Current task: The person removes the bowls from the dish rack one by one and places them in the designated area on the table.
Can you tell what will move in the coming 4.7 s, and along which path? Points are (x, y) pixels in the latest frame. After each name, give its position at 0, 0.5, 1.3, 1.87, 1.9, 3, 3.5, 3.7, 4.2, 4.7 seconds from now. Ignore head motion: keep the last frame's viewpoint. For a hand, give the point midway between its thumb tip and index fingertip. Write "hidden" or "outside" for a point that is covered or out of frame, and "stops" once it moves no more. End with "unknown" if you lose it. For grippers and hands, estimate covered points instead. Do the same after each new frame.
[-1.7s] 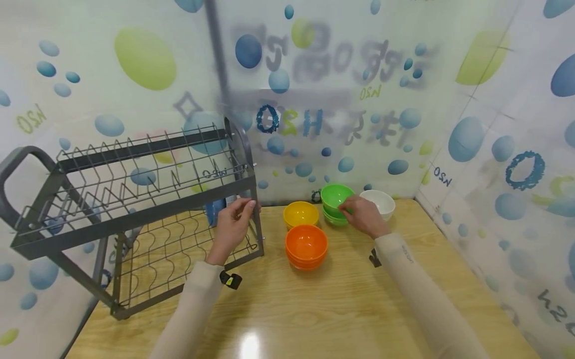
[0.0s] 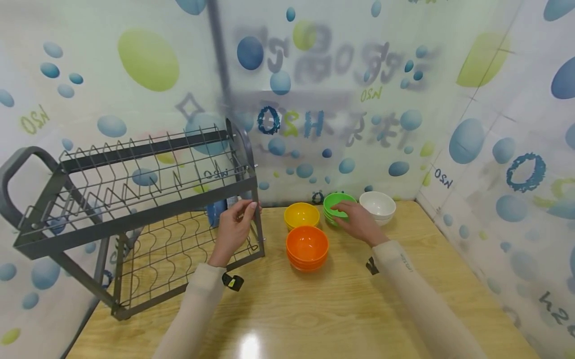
plain blue bowl: (216, 211) (216, 211) (216, 211) (218, 212) (219, 212) (217, 211) (213, 209) (205, 204) (200, 196) (210, 198)
left hand: (253, 204) (253, 204) (230, 198) (211, 199) (211, 200) (206, 208) (198, 205) (193, 196) (192, 200) (203, 212)
right hand: (327, 214) (300, 205) (257, 192) (246, 189) stops

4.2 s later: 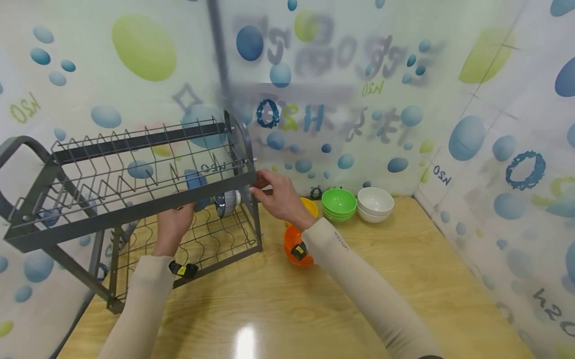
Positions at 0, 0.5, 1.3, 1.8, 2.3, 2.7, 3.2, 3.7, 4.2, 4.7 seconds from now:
plain blue bowl: (198, 190) (208, 193) (227, 218) (258, 233) (285, 244) (295, 240) (314, 221) (337, 216) (345, 229) (345, 239)
left hand: (189, 194) (200, 206) (222, 243) (249, 258) (271, 267) (279, 261) (261, 216) (243, 194) (251, 196) (252, 197)
right hand: (244, 184) (245, 185) (257, 197) (272, 241) (294, 263) (302, 262) (322, 243) (340, 237) (346, 248) (345, 258)

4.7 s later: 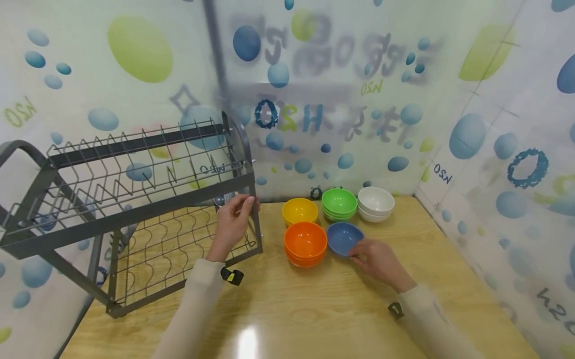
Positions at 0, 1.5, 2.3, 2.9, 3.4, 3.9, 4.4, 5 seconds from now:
left hand: (251, 199) (251, 200) (251, 200) (237, 195) (220, 194) (223, 201) (221, 199) (205, 193)
right hand: (346, 259) (330, 244) (285, 212) (257, 192) (240, 186) stops

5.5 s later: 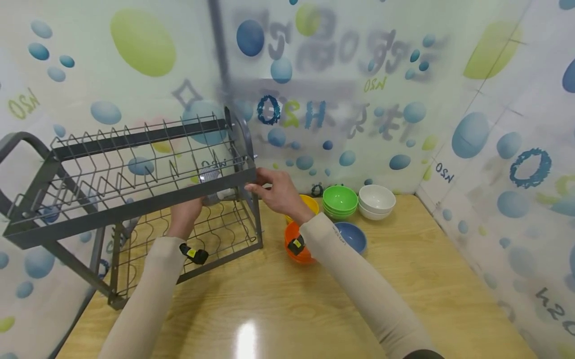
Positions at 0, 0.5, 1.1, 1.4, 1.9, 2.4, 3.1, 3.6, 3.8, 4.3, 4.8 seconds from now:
dark floral-patterned bowl: (210, 185) (213, 194) (215, 207) (222, 214) (245, 227) (268, 237) (285, 233) (310, 217) (324, 212) (357, 208) (381, 219)
left hand: (198, 192) (192, 198) (195, 221) (198, 233) (215, 246) (238, 252) (265, 244) (251, 207) (243, 194) (249, 190) (252, 194)
right hand: (243, 186) (241, 184) (241, 183) (248, 183) (261, 219) (280, 255) (297, 252) (319, 239) (327, 234) (360, 229) (382, 236)

